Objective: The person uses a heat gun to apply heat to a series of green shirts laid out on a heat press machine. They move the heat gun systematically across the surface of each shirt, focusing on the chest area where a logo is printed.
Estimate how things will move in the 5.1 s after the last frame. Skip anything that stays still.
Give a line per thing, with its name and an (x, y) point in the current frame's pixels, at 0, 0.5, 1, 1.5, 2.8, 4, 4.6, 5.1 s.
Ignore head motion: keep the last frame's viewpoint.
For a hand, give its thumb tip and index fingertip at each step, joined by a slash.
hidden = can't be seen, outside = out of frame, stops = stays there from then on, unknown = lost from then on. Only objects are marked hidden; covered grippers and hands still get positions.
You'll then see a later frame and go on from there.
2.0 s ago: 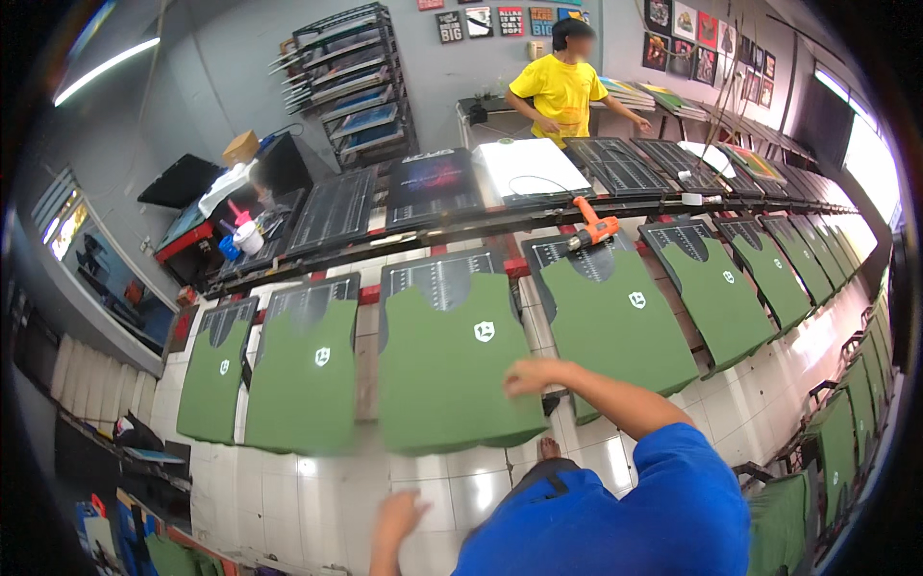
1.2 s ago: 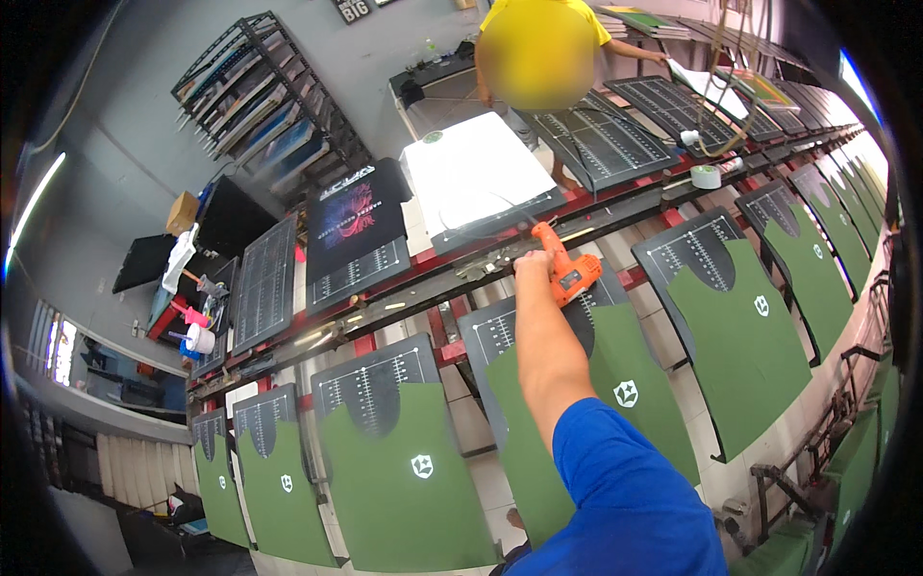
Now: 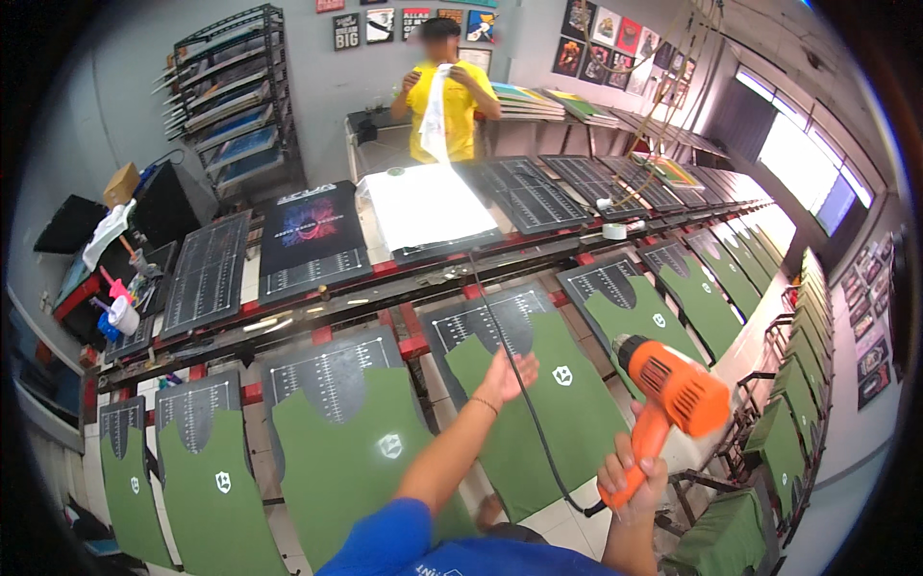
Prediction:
orange corded heat gun: (669, 396) (771, 535) (789, 575) (659, 534) (104, 493) (113, 461) (118, 473) (123, 474)
left hand: (500, 339)/(523, 350) (409, 205)/(441, 196) (332, 214)/(381, 189) (111, 551)/(136, 566) unknown
right hand: (645, 457)/(636, 407) (736, 570)/(748, 529) outside (642, 571)/(641, 557) (124, 510)/(133, 511) (117, 493)/(124, 495) (117, 504)/(124, 508) (123, 509)/(131, 513)

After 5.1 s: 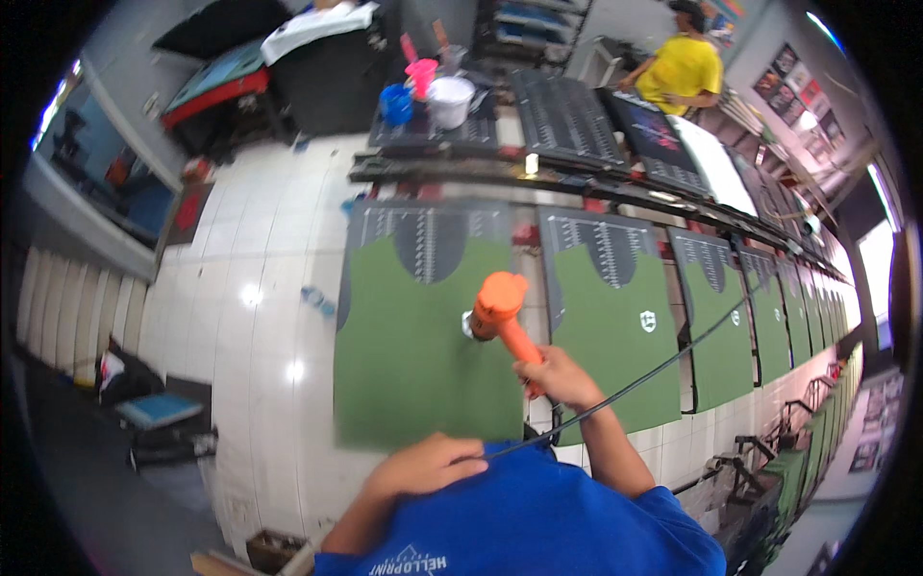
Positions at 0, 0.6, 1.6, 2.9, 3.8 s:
orange corded heat gun: (500, 305) (473, 291) (689, 298) (688, 309) (745, 316)
left hand: (485, 468)/(475, 467) (461, 462)/(451, 461) (456, 394)/(451, 406) (461, 394)/(454, 403) (484, 448)/(472, 451)
right hand: (514, 366)/(520, 371) (482, 349)/(483, 353) (689, 338)/(685, 342) (689, 352)/(685, 355) (741, 350)/(737, 353)

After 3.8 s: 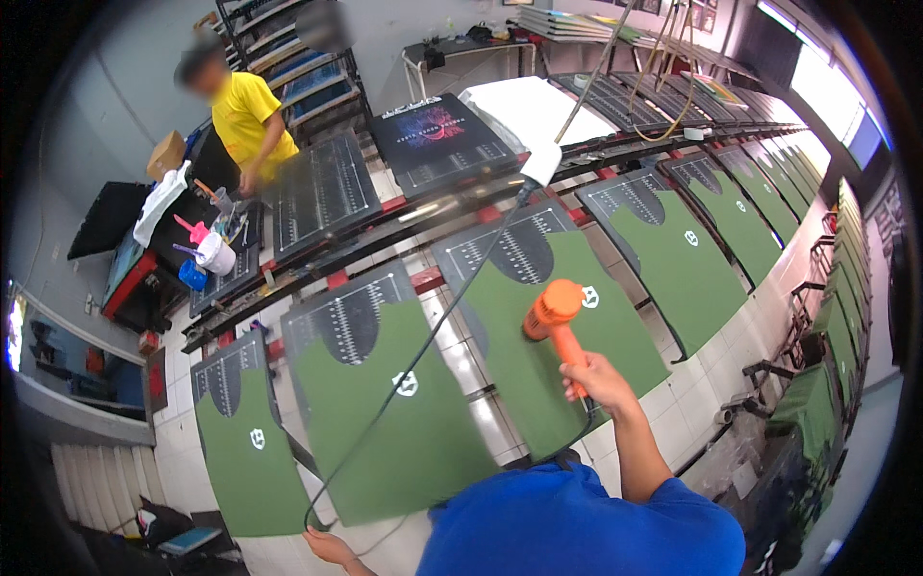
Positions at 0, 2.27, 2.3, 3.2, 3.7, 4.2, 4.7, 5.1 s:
orange corded heat gun: (555, 312) (614, 270) (612, 268) (673, 244) (716, 242) (714, 211) stops
left hand: (308, 527)/(311, 529) (392, 422)/(388, 428) (387, 422)/(384, 430) (376, 569)/(364, 569) (371, 560)/(367, 564) (496, 525)/(493, 529) (555, 465)/(530, 468) (591, 373)/(571, 363)
right hand: (563, 367)/(564, 370) (622, 317)/(621, 320) (621, 315)/(619, 319) (689, 286)/(680, 285) (721, 273)/(719, 280) (724, 238)/(722, 245) stops

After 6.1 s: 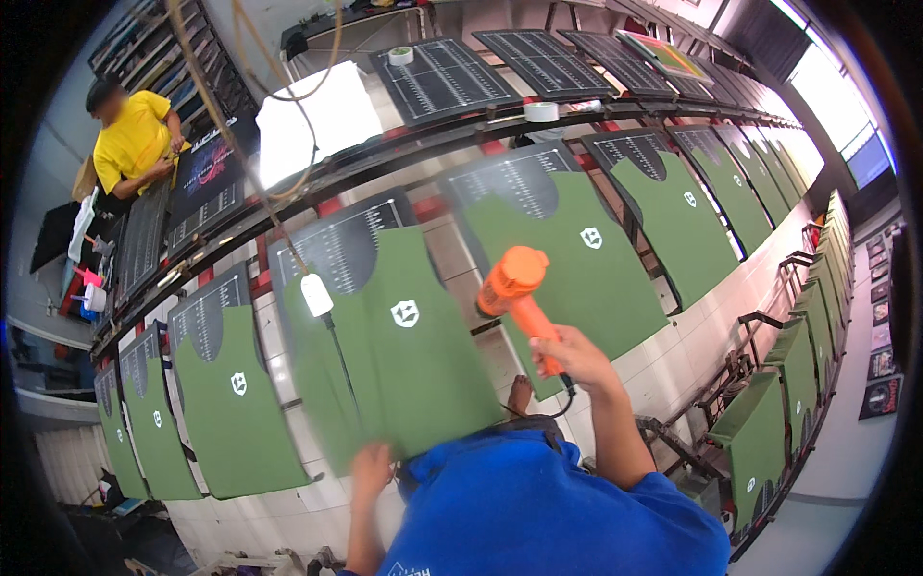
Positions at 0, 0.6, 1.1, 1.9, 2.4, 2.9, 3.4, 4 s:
orange corded heat gun: (515, 285) (619, 199) (616, 199) (619, 214) (676, 206) (710, 172) (709, 172) (713, 179)
left hand: (383, 448)/(386, 454) (415, 412)/(414, 421) (414, 413)/(413, 424) (414, 415)/(414, 426) (496, 397)/(493, 410) (590, 346)/(582, 362) (579, 353)/(574, 365) (580, 351)/(574, 364)
right hand: (534, 338)/(534, 343) (621, 240)/(620, 246) (623, 240)/(623, 248) (632, 254)/(631, 261) (697, 243)/(693, 249) (718, 198)/(716, 203) (720, 196)/(718, 202) (725, 204)/(722, 209)

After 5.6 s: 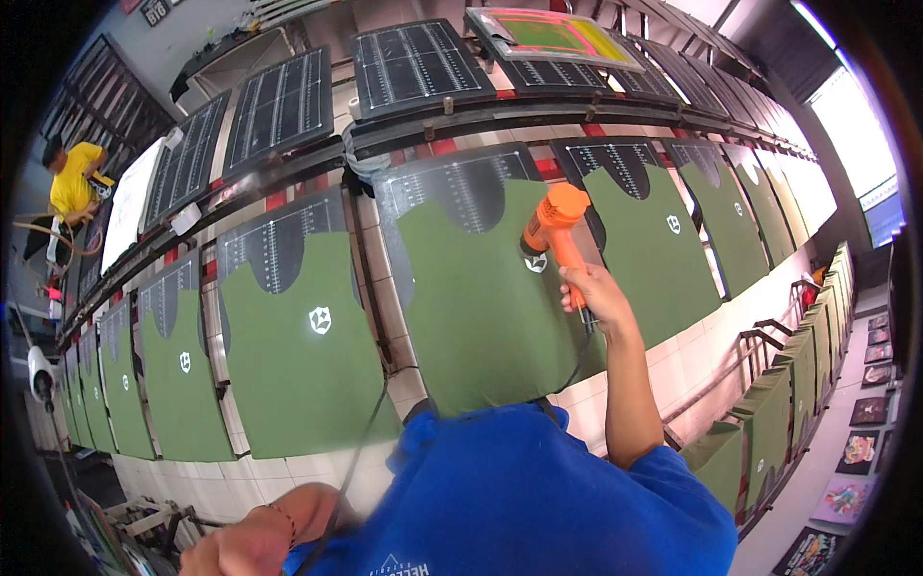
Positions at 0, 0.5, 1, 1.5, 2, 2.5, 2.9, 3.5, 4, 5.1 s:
orange corded heat gun: (557, 220) (567, 227) (569, 240) (697, 221) (706, 199) (707, 200) (711, 201) (701, 201) (706, 201) (759, 187)
right hand: (560, 269)/(560, 274) (566, 280)/(565, 282) (577, 294)/(577, 300) (701, 258)/(696, 265) (714, 226)/(710, 232) (718, 228)/(715, 235) (716, 233)/(710, 239) (709, 234)/(705, 241) (714, 234)/(710, 240) (766, 209)/(762, 213)

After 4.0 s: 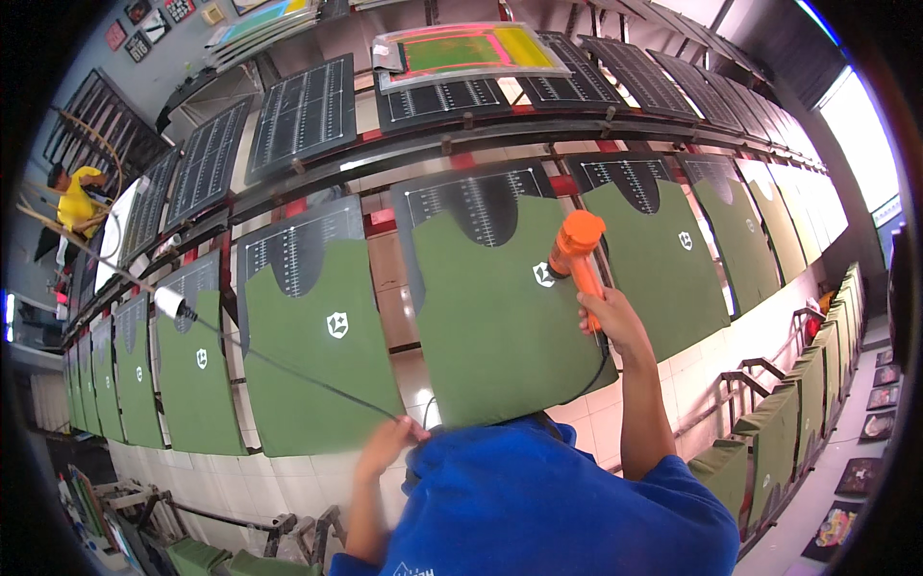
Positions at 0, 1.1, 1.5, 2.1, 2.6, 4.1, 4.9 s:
orange corded heat gun: (575, 246) (714, 210) (714, 210) (716, 218) (716, 223) (768, 204) (773, 213)
left hand: (408, 417)/(420, 430) (677, 349)/(679, 363) (677, 330)/(681, 343) (625, 332)/(627, 339) (633, 373)/(629, 382) (671, 319)/(663, 330) (673, 318)/(666, 329)
right hand: (581, 295)/(581, 300) (723, 241)/(718, 246) (720, 241)/(715, 246) (724, 252)/(719, 258) (727, 258)/(723, 264) (776, 228)/(773, 234) (782, 236)/(778, 242)

